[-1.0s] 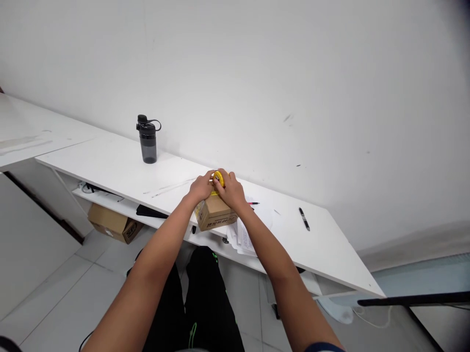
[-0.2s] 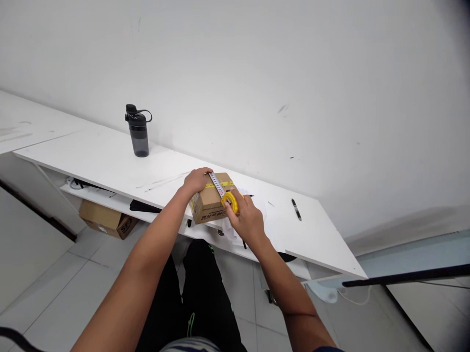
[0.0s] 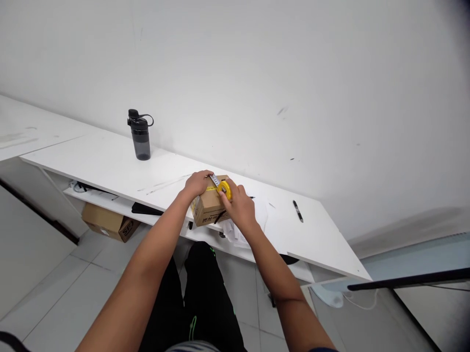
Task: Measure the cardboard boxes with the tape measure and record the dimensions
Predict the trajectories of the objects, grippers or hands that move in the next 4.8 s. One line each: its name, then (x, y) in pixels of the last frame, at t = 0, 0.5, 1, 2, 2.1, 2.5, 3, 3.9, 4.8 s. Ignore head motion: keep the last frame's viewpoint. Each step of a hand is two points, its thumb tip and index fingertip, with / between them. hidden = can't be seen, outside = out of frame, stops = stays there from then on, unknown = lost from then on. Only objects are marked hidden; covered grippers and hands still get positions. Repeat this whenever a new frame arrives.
small cardboard box with yellow tape: (210, 201) (204, 198) (193, 209) (198, 203) (200, 204) (199, 204) (190, 200) (202, 183) (202, 183)
yellow tape measure: (225, 191) (224, 165) (191, 180) (223, 193) (232, 197) (219, 191) (176, 181) (238, 227) (233, 204)
left hand: (205, 180)/(213, 174) (188, 177)/(192, 175) (177, 193)/(174, 182) (184, 201)/(178, 185) (184, 201)/(178, 185) (183, 201)/(178, 185) (179, 198)/(168, 187) (224, 205)/(213, 183) (239, 207)/(234, 199)
right hand: (222, 193)/(226, 180) (218, 168)/(227, 153) (190, 184)/(190, 166) (230, 200)/(223, 184) (234, 201)/(227, 186) (225, 197)/(219, 181) (178, 191)/(169, 174) (249, 232)/(236, 221) (253, 194)/(250, 191)

